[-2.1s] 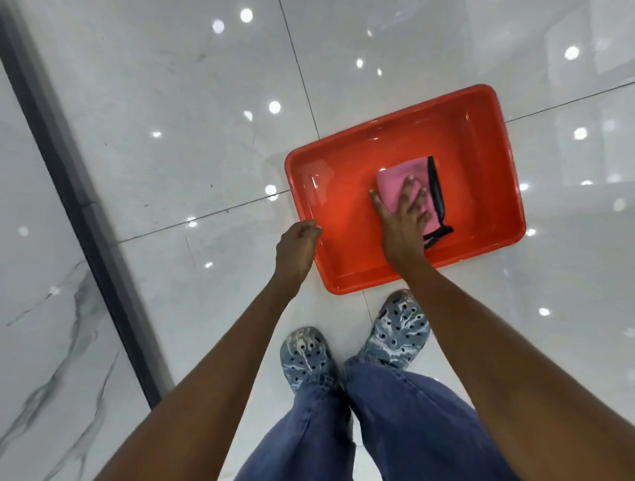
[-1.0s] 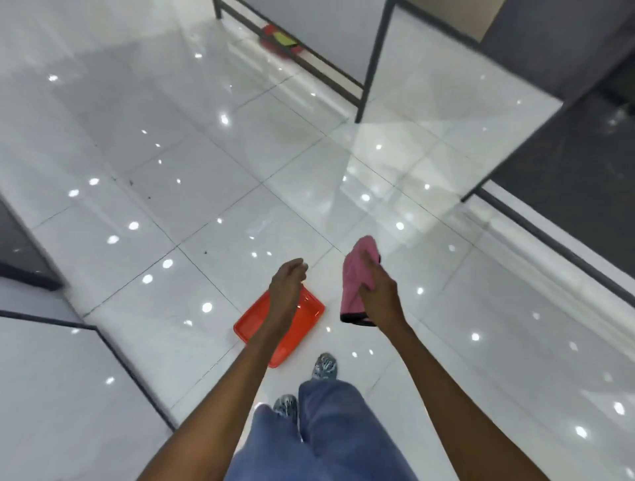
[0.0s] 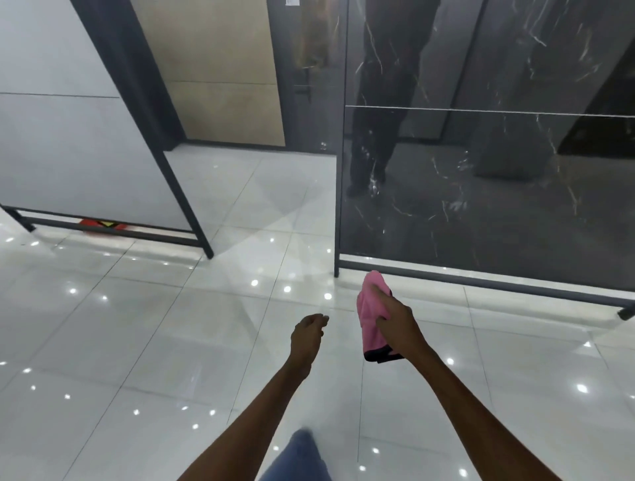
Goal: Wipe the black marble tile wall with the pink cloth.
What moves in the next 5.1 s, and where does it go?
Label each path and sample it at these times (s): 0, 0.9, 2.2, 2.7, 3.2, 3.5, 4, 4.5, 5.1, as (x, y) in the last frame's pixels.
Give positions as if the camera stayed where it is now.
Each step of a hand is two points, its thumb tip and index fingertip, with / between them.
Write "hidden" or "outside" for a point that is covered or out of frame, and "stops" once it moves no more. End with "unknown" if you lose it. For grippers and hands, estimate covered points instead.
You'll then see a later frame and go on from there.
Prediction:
pink cloth with black trim: (376, 317) (375, 102) outside outside outside outside outside outside outside
left hand: (325, 314)/(329, 314) (375, 90)/(375, 96) outside outside outside outside outside outside outside
right hand: (382, 310)/(376, 289) (377, 97)/(381, 74) outside outside outside outside outside outside outside

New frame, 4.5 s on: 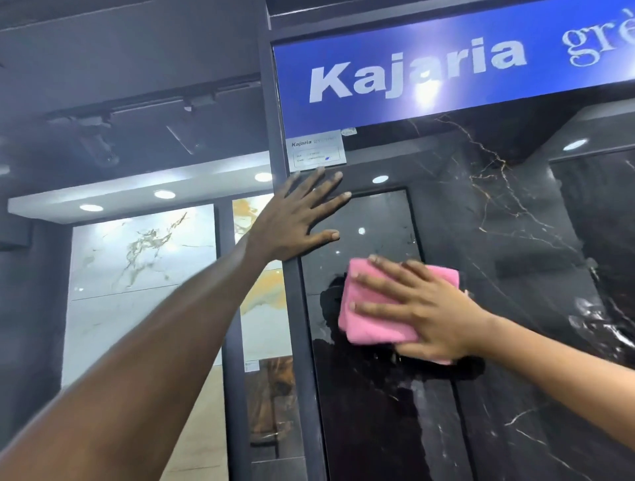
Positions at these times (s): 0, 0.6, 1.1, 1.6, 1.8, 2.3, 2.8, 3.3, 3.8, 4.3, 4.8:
pink cloth with black trim: (399, 305) (454, 243) (421, 282) (360, 437) (436, 301) (470, 310) (416, 367) (389, 468) outside outside outside
left hand: (339, 229)/(346, 189) (341, 237)/(352, 201) (343, 238)/(351, 204) (343, 232)/(349, 205) (366, 255)/(355, 225) (366, 285)/(355, 241) (367, 288)/(359, 245) (369, 292)/(364, 248) (369, 392)/(359, 344) (371, 396)/(366, 351) (373, 396)/(366, 351)
right hand: (385, 339)/(350, 294) (427, 256)/(420, 205) (396, 324)/(376, 275) outside/(315, 457) (419, 318)/(394, 273) (440, 337)/(427, 286) (393, 401)/(370, 345) outside outside outside outside

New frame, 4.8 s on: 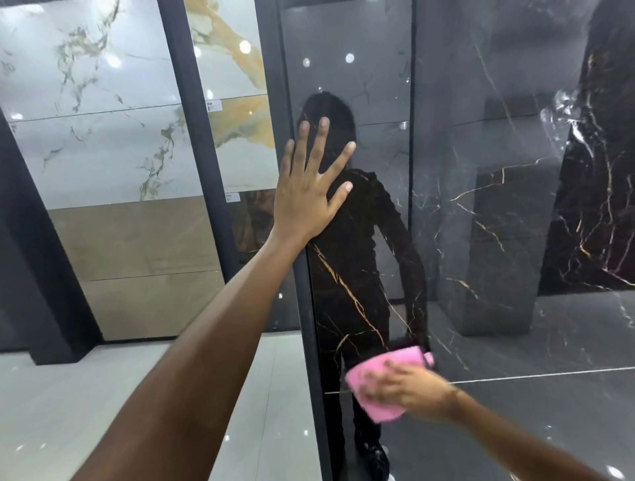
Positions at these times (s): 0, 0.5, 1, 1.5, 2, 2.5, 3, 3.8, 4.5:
pink cloth with black trim: (386, 382) (424, 271) outside outside outside outside outside outside (510, 258)
left hand: (347, 178)/(346, 139) (346, 176)/(346, 136) outside outside outside outside outside (469, 112)/(463, 64) (468, 121)/(462, 76)
right hand: (406, 396)/(358, 383) (431, 269)/(416, 226) outside outside outside outside (611, 40)/outside (629, 33)/outside (521, 261)/(484, 246)

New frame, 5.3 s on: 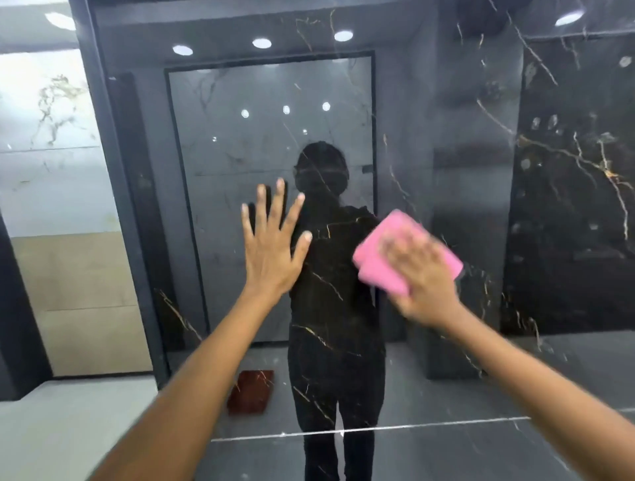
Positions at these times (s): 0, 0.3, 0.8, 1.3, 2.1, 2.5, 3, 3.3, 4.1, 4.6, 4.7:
pink cloth with black trim: (405, 256) (419, 231) (394, 275) (403, 259) (389, 357) (364, 418) (371, 431) (374, 382) (466, 189) (525, 45) (416, 118)
left hand: (307, 234)/(298, 198) (300, 280)/(290, 249) (299, 282)/(291, 250) (305, 285)/(292, 252) (305, 283)/(291, 251) (289, 297)/(284, 266) (290, 332)/(281, 303) (291, 332)/(281, 302) (327, 252)/(317, 222) (337, 62)/(320, 18) (335, 64)/(318, 23)
right hand: (388, 296)/(372, 259) (407, 248)/(391, 208) (385, 279)/(369, 252) (388, 272)/(382, 243) (391, 368)/(359, 351) (383, 422)/(342, 415) (382, 421)/(345, 411) (374, 396)/(346, 373) (445, 207)/(464, 158) (468, 69)/(496, 22) (410, 142)/(397, 93)

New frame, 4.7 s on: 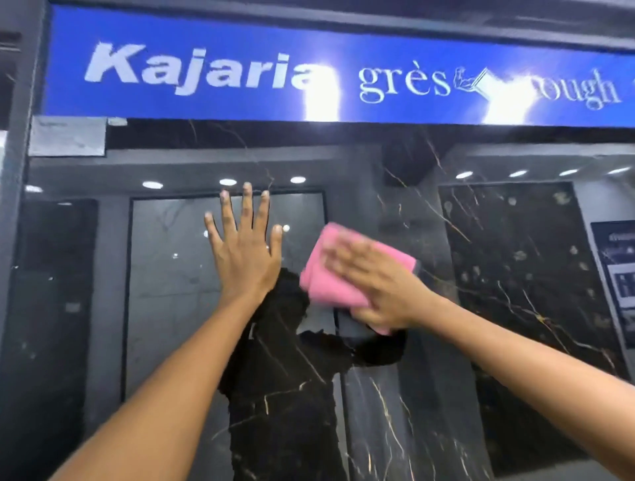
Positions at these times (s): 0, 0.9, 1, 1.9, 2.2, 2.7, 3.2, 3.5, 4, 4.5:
pink cloth with black trim: (355, 272) (360, 245) (460, 202) (430, 146) (414, 277) (414, 277) (409, 371) (436, 288) (416, 376) (453, 418)
left hand: (275, 225)/(258, 193) (271, 220)/(254, 190) (277, 214)/(256, 183) (321, 222)/(305, 192) (322, 223)/(306, 194) (320, 225)/(305, 195) (318, 321)/(289, 291) (324, 354)/(299, 319) stops
right hand: (352, 295)/(335, 249) (374, 252)/(365, 208) (440, 210)/(449, 176) (420, 159)/(410, 125) (425, 306)/(385, 283) (423, 283)/(390, 251) (428, 394)/(385, 379) (423, 357)/(400, 313) (416, 412)/(385, 375) outside/(429, 452)

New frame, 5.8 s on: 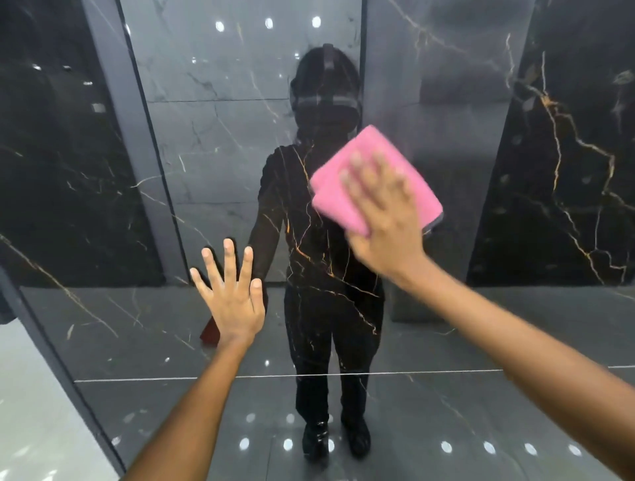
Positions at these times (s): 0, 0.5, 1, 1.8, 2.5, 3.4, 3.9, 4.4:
pink cloth with black trim: (375, 188) (351, 290) (381, 299) (515, 26) (421, 67) outside outside outside
left hand: (251, 274)/(240, 241) (254, 274)/(239, 242) (253, 271)/(242, 238) (304, 84)/(276, 28) outside outside outside outside
right hand: (358, 224)/(349, 178) (343, 329)/(312, 303) (374, 316)/(345, 289) (489, 53)/outside (423, 95)/(395, 33) outside outside outside

